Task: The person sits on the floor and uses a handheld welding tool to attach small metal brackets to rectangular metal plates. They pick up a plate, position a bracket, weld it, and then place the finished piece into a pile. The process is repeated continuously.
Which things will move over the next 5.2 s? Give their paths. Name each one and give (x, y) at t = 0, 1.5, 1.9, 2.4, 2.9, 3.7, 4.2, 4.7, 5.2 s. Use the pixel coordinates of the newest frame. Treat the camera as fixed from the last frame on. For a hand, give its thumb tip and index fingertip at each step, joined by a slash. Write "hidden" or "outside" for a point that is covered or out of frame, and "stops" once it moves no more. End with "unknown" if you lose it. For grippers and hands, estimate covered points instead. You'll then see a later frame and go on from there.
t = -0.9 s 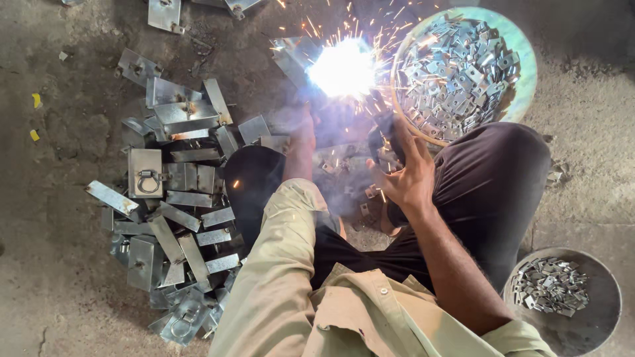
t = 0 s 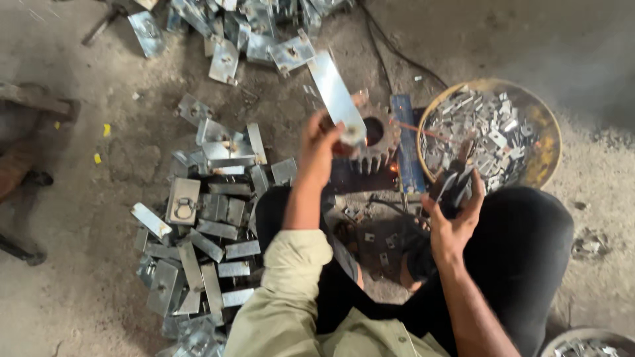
black welding electrode holder: (455, 183) (417, 201) (423, 195) (443, 193) (465, 180) (495, 179) (508, 182) (538, 188) (541, 190)
rectangular galvanized metal box plate: hidden (295, 261) (292, 262) (274, 259) (258, 150) (369, 111) (378, 122) stops
left hand: (338, 122)/(334, 108) (277, 266)/(269, 264) (285, 282)/(280, 265) (267, 278)/(255, 263) (257, 168)/(239, 155) (358, 145)/(335, 103) (355, 148)/(349, 105) (437, 170)/(445, 161) (432, 178)/(434, 175)
right hand: (423, 198)/(473, 169) (416, 193)/(418, 192) (414, 199)/(430, 182) (429, 201)/(451, 179) (446, 202)/(488, 172) (467, 198)/(515, 172) (482, 197)/(532, 175) (515, 200)/(567, 182) (517, 200)/(567, 181)

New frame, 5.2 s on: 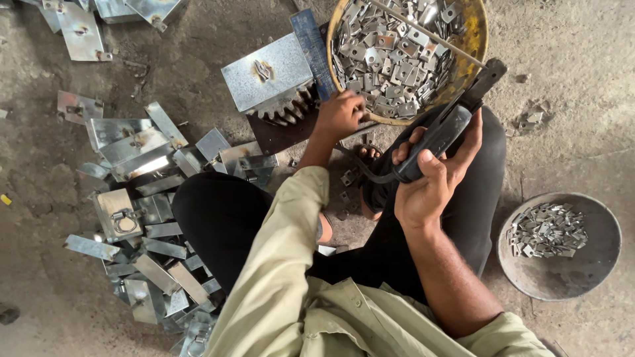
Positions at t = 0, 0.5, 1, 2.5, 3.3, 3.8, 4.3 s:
black welding electrode holder: (449, 129) (435, 130) (408, 135) (306, 159) (310, 155) (320, 155) (310, 157)
small metal bracket: hidden (351, 103) (255, 136) (230, 135) (239, 128) hidden hidden
left hand: (356, 113)/(358, 108) (354, 100)/(352, 97) (268, 121)/(271, 118) (251, 115)/(253, 114) (255, 115)/(253, 112) stops
right hand: (423, 155)/(477, 105) (412, 155)/(464, 103) (386, 162)/(433, 110) (294, 188)/(322, 139) (296, 185)/(325, 135) (303, 183)/(328, 133) (300, 186)/(319, 136)

